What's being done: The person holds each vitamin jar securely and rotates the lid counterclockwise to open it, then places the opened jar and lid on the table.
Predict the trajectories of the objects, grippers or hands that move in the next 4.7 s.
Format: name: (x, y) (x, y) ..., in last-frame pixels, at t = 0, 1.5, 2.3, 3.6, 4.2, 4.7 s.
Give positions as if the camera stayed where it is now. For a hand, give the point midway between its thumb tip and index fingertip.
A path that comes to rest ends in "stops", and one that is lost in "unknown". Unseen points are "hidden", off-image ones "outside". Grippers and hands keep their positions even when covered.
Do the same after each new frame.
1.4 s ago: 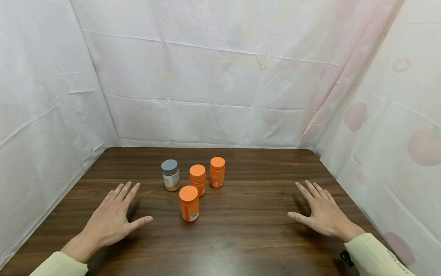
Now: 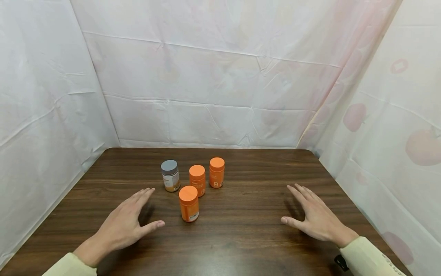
left hand: (155, 207) (173, 207) (181, 206) (189, 203) (192, 207) (193, 209)
right hand: (285, 203) (278, 208) (275, 210) (271, 213) (268, 214) (265, 215)

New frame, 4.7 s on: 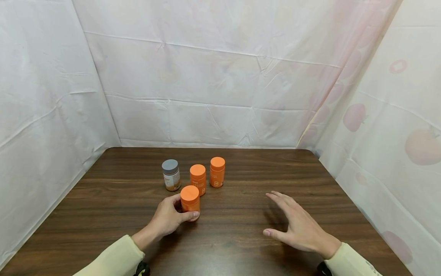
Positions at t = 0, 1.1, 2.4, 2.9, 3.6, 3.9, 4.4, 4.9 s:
orange vitamin jar: (191, 207) (197, 211) (206, 218) (210, 221) (215, 223) (217, 224) (220, 225) (220, 227)
orange jar lid: (189, 194) (202, 199) (218, 210) (223, 214) (230, 218) (232, 219) (234, 221) (236, 222)
left hand: (193, 208) (201, 213) (213, 224) (217, 227) (221, 231) (223, 232) stops

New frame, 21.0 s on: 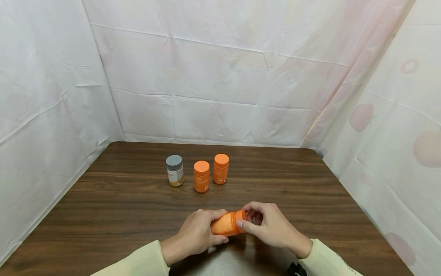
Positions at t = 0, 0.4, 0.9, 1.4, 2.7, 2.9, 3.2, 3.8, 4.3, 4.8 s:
orange vitamin jar: (223, 225) (223, 225) (223, 224) (224, 224) (225, 222) (224, 222) (224, 221) (221, 217) (216, 211) (210, 208)
orange jar lid: (241, 219) (242, 219) (243, 220) (246, 218) (254, 216) (255, 215) (256, 214) (259, 211) (262, 204) (267, 200)
right hand: (239, 220) (238, 223) (240, 224) (244, 223) (251, 220) (252, 219) (254, 218) (260, 216) (263, 209) (267, 203)

